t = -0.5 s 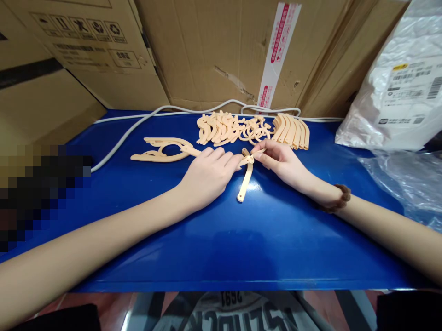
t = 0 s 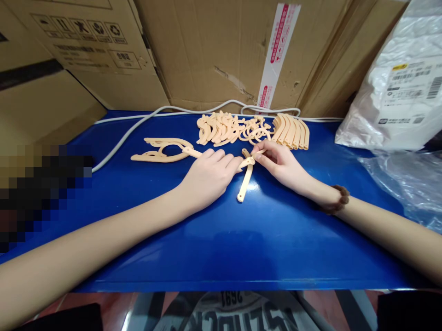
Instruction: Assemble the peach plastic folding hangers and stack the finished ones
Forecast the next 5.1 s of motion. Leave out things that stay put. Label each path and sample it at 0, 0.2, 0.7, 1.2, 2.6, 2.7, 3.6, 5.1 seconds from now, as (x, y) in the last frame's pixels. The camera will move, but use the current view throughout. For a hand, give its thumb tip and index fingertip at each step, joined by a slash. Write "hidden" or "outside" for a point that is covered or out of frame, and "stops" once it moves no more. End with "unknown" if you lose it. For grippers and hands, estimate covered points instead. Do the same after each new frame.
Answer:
peach hanger arm with hook: (220, 161) (219, 161) (220, 162) (222, 169) (218, 171) (218, 170) (217, 173) (215, 173)
peach hanger arm: (245, 180) (245, 180) (245, 180) (246, 180) (267, 167) (267, 167) (263, 167) (261, 163)
left hand: (240, 168)/(235, 165) (239, 169)/(236, 165) (242, 168)/(239, 163) (242, 154)/(234, 156) (238, 154)/(242, 156) (238, 153)/(242, 153) (240, 157)/(243, 159) (237, 158)/(244, 159)
right hand: (253, 154)/(252, 158) (254, 154)/(253, 158) (252, 158)/(249, 156) (246, 168)/(251, 163) (246, 165)/(250, 167) (248, 167)/(248, 165) (247, 169)/(245, 166) (245, 170)/(241, 164)

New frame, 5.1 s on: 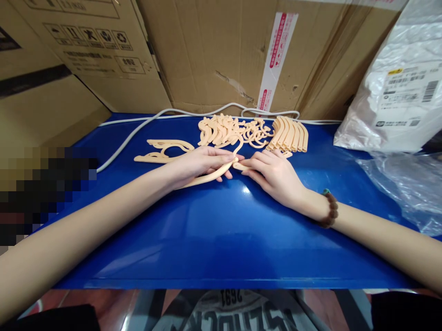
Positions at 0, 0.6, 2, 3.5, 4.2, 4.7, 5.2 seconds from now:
peach hanger arm with hook: (215, 174) (215, 174) (218, 174) (226, 166) (228, 170) (248, 180) (246, 170)
peach hanger arm: (260, 165) (260, 165) (263, 169) (256, 143) (248, 142) (247, 142) (246, 151)
left hand: (237, 159)/(244, 160) (237, 161)/(242, 161) (237, 160)/(243, 162) (241, 169)/(228, 166) (243, 175)/(230, 169) (245, 181)/(244, 170) (240, 172)/(237, 169)
right hand: (244, 171)/(241, 165) (245, 170)/(242, 165) (245, 171)/(246, 175) (252, 163)/(251, 161) (249, 162)/(243, 158) (258, 159)/(255, 160) (264, 160)/(253, 160)

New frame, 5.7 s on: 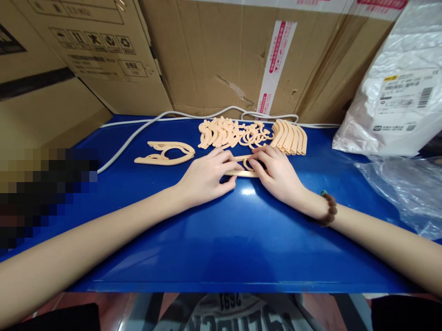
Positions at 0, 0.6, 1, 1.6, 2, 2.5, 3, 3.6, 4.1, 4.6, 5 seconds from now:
peach hanger arm with hook: (245, 173) (249, 178) (248, 181) (252, 173) (256, 172) (258, 169) (256, 169) (259, 172) (258, 170) (256, 171) (254, 174)
peach hanger arm: (243, 157) (250, 152) (256, 155) (263, 145) (265, 145) (265, 142) (263, 137) (265, 137) (264, 140) (260, 147) (258, 149)
peach curved hanger end piece: (204, 134) (204, 134) (205, 134) (207, 96) (223, 146) (219, 167) (219, 168) (224, 173) stops
left hand: (235, 177)/(241, 172) (205, 124)/(202, 121) (206, 128)/(195, 130) (211, 89)/(210, 93) (230, 144)/(229, 140) (230, 165)/(231, 170) (228, 167)/(225, 179) (238, 180)/(222, 180) (234, 176)/(219, 173) stops
right hand: (253, 160)/(250, 163) (239, 181)/(242, 179) (240, 186)/(240, 179) (244, 175)/(244, 173) (243, 176)/(245, 172) (245, 174)/(246, 168) (244, 174)/(249, 169) (248, 178)/(255, 172) (246, 177)/(254, 173) (246, 177)/(251, 175) (246, 179)/(248, 178)

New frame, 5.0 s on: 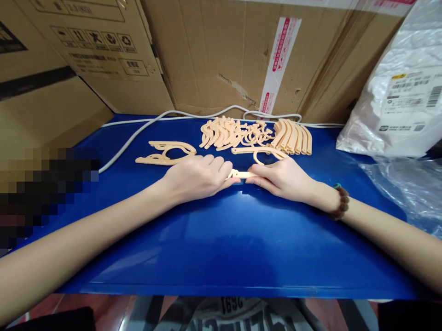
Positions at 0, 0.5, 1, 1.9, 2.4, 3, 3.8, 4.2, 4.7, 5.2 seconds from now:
peach hanger arm: (261, 150) (263, 147) (263, 147) (264, 147) (264, 146) (263, 144) (255, 147) (264, 134) (271, 130) (266, 137)
peach curved hanger end piece: (224, 175) (223, 174) (221, 175) (222, 176) (220, 178) (220, 173) (217, 174) (230, 171) (245, 167) (245, 170)
left hand: (237, 179)/(217, 175) (235, 177)/(218, 175) (233, 180)/(218, 176) (234, 183)/(219, 179) (232, 178)/(217, 179) (230, 173)/(223, 169) (224, 173)/(219, 172) (221, 170)/(225, 173) (221, 164)/(229, 170) (230, 175)/(228, 169)
right hand: (249, 180)/(251, 178) (248, 179)/(252, 176) (246, 178)/(253, 176) (248, 176)/(254, 175) (247, 181)/(253, 178) (250, 177)/(246, 168) (260, 156)/(259, 157) (269, 151)/(267, 150) (271, 151)/(270, 147) (266, 155)/(265, 147)

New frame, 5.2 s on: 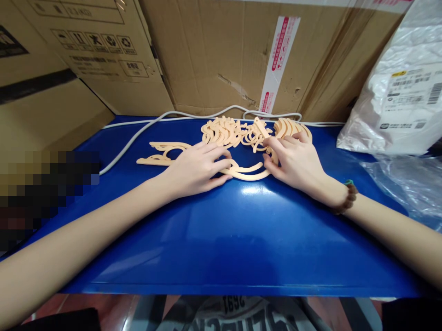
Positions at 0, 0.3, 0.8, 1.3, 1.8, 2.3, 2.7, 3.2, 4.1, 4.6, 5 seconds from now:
peach hanger arm with hook: (250, 177) (250, 177) (248, 182) (248, 186) (247, 186) (245, 187) (235, 189) (229, 188) (222, 179) (222, 167) (223, 159)
peach hanger arm: (266, 136) (266, 136) (256, 146) (249, 155) (249, 157) (249, 162) (255, 176) (251, 185) (240, 190) (234, 188) (232, 182)
peach curved hanger end piece: (245, 170) (245, 174) (242, 177) (241, 178) (240, 176) (240, 176) (237, 173) (234, 174) (232, 170) (234, 165) (234, 159)
left hand: (230, 174)/(228, 168) (230, 173)/(230, 168) (229, 176)/(228, 169) (229, 174)/(233, 165) (229, 172)/(238, 164) (231, 173)/(241, 164) (228, 167)/(232, 157) (228, 167)/(235, 164) (233, 176)/(234, 167) (228, 166)/(230, 166) (223, 154)/(223, 154)
right hand: (266, 154)/(265, 147) (266, 153)/(265, 146) (258, 163)/(254, 158) (253, 172)/(252, 166) (252, 174)/(251, 168) (253, 174)/(249, 167) (254, 184)/(252, 180) (251, 180)/(250, 178) (252, 176)/(244, 173) (257, 179)/(247, 176) (251, 185)/(247, 180)

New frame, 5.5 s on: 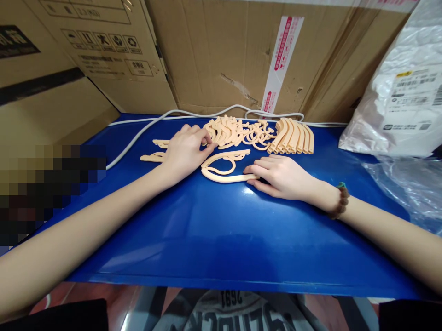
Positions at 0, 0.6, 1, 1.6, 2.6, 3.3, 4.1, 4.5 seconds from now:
peach curved hanger end piece: (210, 133) (210, 128) (221, 121) (256, 159) (271, 162) (273, 164) (274, 167) (274, 169)
left hand: (215, 144)/(208, 145) (198, 129)/(196, 130) (197, 121)/(198, 125) (240, 180)/(237, 185) (244, 175)/(242, 176) (244, 174)/(243, 173) stops
right hand: (249, 182)/(246, 175) (250, 183)/(246, 175) (250, 182)/(237, 154) (250, 178)/(247, 146) (264, 165)/(259, 162) (267, 166)/(258, 167) (260, 171)/(255, 172) (263, 175)/(256, 165)

